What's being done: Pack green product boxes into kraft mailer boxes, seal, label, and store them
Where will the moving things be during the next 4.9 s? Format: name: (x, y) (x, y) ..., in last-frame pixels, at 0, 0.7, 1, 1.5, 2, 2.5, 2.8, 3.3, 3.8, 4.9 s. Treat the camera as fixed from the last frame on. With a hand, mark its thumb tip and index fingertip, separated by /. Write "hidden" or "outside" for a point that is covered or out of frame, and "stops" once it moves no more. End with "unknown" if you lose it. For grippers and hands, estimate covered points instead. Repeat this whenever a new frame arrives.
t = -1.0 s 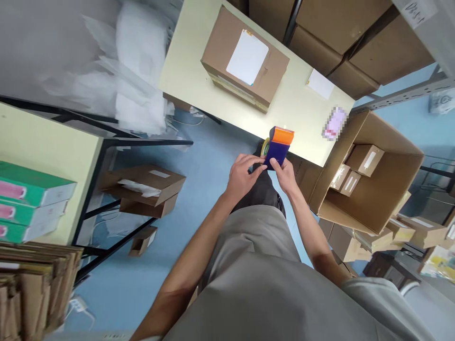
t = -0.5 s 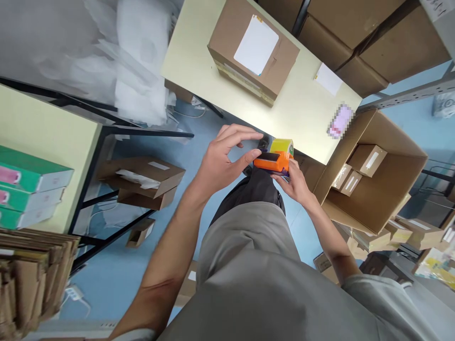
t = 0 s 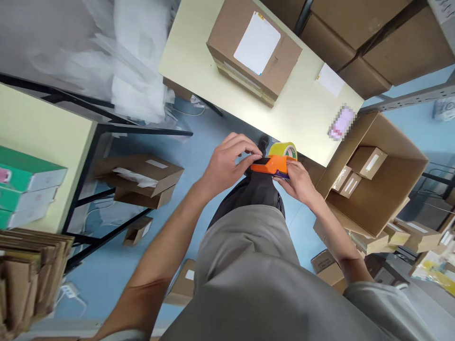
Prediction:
kraft mailer box with white label: (254, 47) (254, 47) (254, 47) (254, 47) (256, 45) (259, 42) (258, 47) (256, 50) (250, 69) (251, 56)
orange and blue tape dispenser: (276, 162) (297, 126) (293, 124) (292, 125) (294, 132) (272, 126) (312, 129) (302, 88) (263, 108) (302, 86)
left hand: (262, 156)/(258, 159) (253, 96)/(254, 101) (250, 89)/(251, 95) (250, 89)/(249, 91) unknown
right hand: (273, 179)/(275, 176) (289, 135)/(294, 139) (286, 133)/(289, 137) (285, 134)/(287, 136) (284, 140)/(287, 139) (267, 131)/(268, 135) (306, 128)/(303, 140) (307, 94)/(300, 96) (270, 114)/(262, 109) (305, 98)/(302, 93)

